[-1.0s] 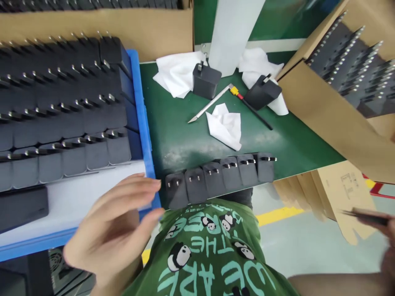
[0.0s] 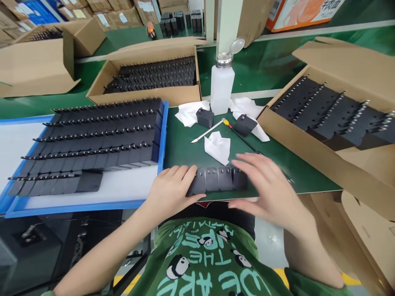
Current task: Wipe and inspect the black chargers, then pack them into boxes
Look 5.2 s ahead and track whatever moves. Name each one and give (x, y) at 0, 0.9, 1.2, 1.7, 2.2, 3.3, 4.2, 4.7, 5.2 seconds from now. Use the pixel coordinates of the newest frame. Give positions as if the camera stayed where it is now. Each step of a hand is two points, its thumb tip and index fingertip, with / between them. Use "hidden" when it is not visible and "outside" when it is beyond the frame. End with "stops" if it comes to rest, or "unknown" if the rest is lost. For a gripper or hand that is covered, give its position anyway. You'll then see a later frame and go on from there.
bunch of three black chargers: (193, 182) (157, 192) (161, 196) (168, 189) (165, 190) (131, 187) (355, 197) (392, 148) outside
bunch of three black chargers: (230, 178) (215, 188) (218, 192) (223, 187) (235, 198) (226, 181) (220, 174) (219, 170) (219, 170)
left hand: (206, 195)/(198, 170) (131, 166)/(173, 169) (136, 166)/(177, 171) (151, 160)/(186, 170) (158, 167)/(178, 165) (142, 206)/(146, 162) (222, 182)/(216, 161) unknown
right hand: (230, 196)/(236, 161) (239, 157)/(200, 167) (244, 160)/(202, 169) (248, 159)/(208, 165) (277, 204)/(233, 165) (207, 193)/(244, 161) (375, 187)/(317, 154) (379, 167)/(379, 137) (328, 184)/(340, 141)

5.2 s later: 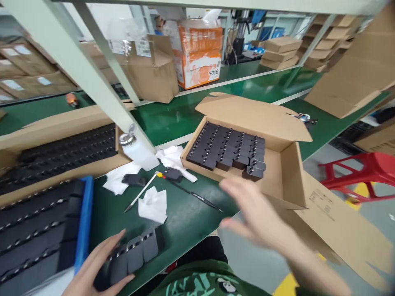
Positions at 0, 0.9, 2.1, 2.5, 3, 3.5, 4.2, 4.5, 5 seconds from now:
bunch of three black chargers: (133, 255) (274, 168) (235, 173) (232, 169) hidden hidden hidden hidden hidden
left hand: (125, 266)/(125, 236) (235, 170)/(219, 160) (221, 171)/(217, 166) (219, 169)/(217, 163) (202, 193)/(197, 188) unknown
right hand: (216, 223)/(215, 184) (269, 184)/(267, 154) (249, 180)/(230, 173) (248, 174)/(231, 167) unknown

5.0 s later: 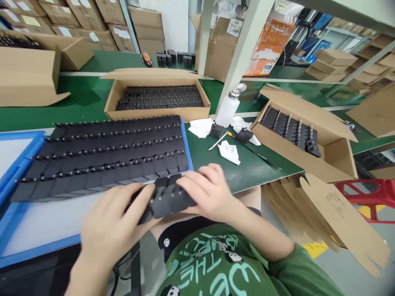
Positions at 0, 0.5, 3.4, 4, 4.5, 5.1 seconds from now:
small white wiping cloth: (229, 152) (229, 152) hidden (244, 190) (246, 189) (271, 192)
row of six black chargers: (162, 198) (254, 168) (237, 155) (237, 155) (236, 156) (238, 160)
left hand: (160, 202)/(155, 188) (233, 189)/(226, 172) (233, 187)/(232, 170) (232, 185)/(231, 173) (232, 186)/(231, 173) (234, 187)/(239, 186)
right hand: (177, 209)/(179, 182) (240, 186)/(241, 167) unknown

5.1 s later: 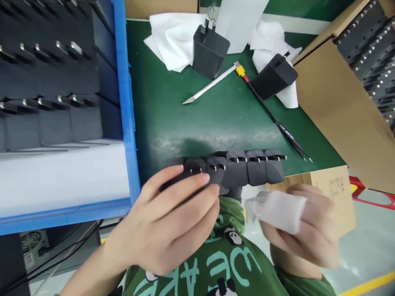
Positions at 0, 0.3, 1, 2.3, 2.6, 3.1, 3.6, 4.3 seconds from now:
small white wiping cloth: (278, 210) (293, 213) (278, 207) (249, 199) (196, 203) (211, 201) (268, 175) hidden
row of six black chargers: (219, 173) (224, 171) (225, 171) (229, 174) (225, 174) (224, 174) (223, 173) (227, 173)
left hand: (205, 202)/(217, 202) (206, 205)/(217, 202) (209, 199)/(219, 203) (196, 208)/(196, 161) (183, 194)/(174, 148) (182, 191)/(177, 150) (184, 192)/(161, 138) (177, 201)/(153, 153)
right hand: (260, 205)/(266, 222) (271, 202)/(285, 221) (262, 202)/(276, 220) (247, 210)/(243, 214) (208, 224)/(199, 222) (220, 216)/(211, 219) (267, 198)/(256, 197) unknown

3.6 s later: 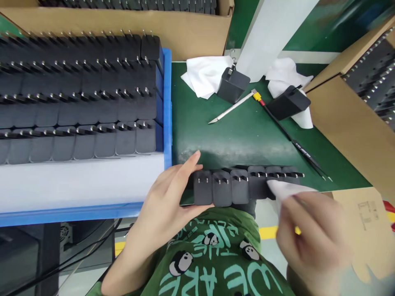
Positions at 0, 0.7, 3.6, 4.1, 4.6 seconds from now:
small white wiping cloth: (287, 190) hidden hidden hidden (332, 208)
row of six black chargers: (247, 185) (251, 185) (262, 180) (265, 180) (262, 180)
left hand: (210, 200)/(197, 153) (206, 206)/(197, 165) (274, 207)/(279, 205) (277, 202)/(284, 205) (274, 203)/(281, 205)

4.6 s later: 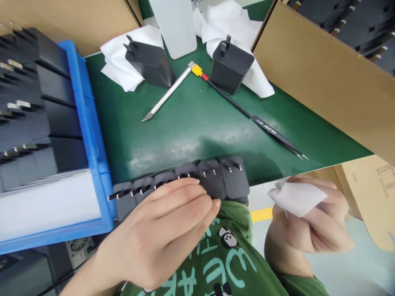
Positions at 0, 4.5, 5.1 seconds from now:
black tweezers: (278, 137) hidden (315, 127)
small white wiping cloth: (297, 198) (252, 160) (252, 160)
left hand: (200, 211)/(216, 210) (198, 214)/(216, 203) (141, 251)/(151, 246)
right hand: (288, 199)/(280, 207) (281, 225)/(293, 221) (302, 142)/(315, 136)

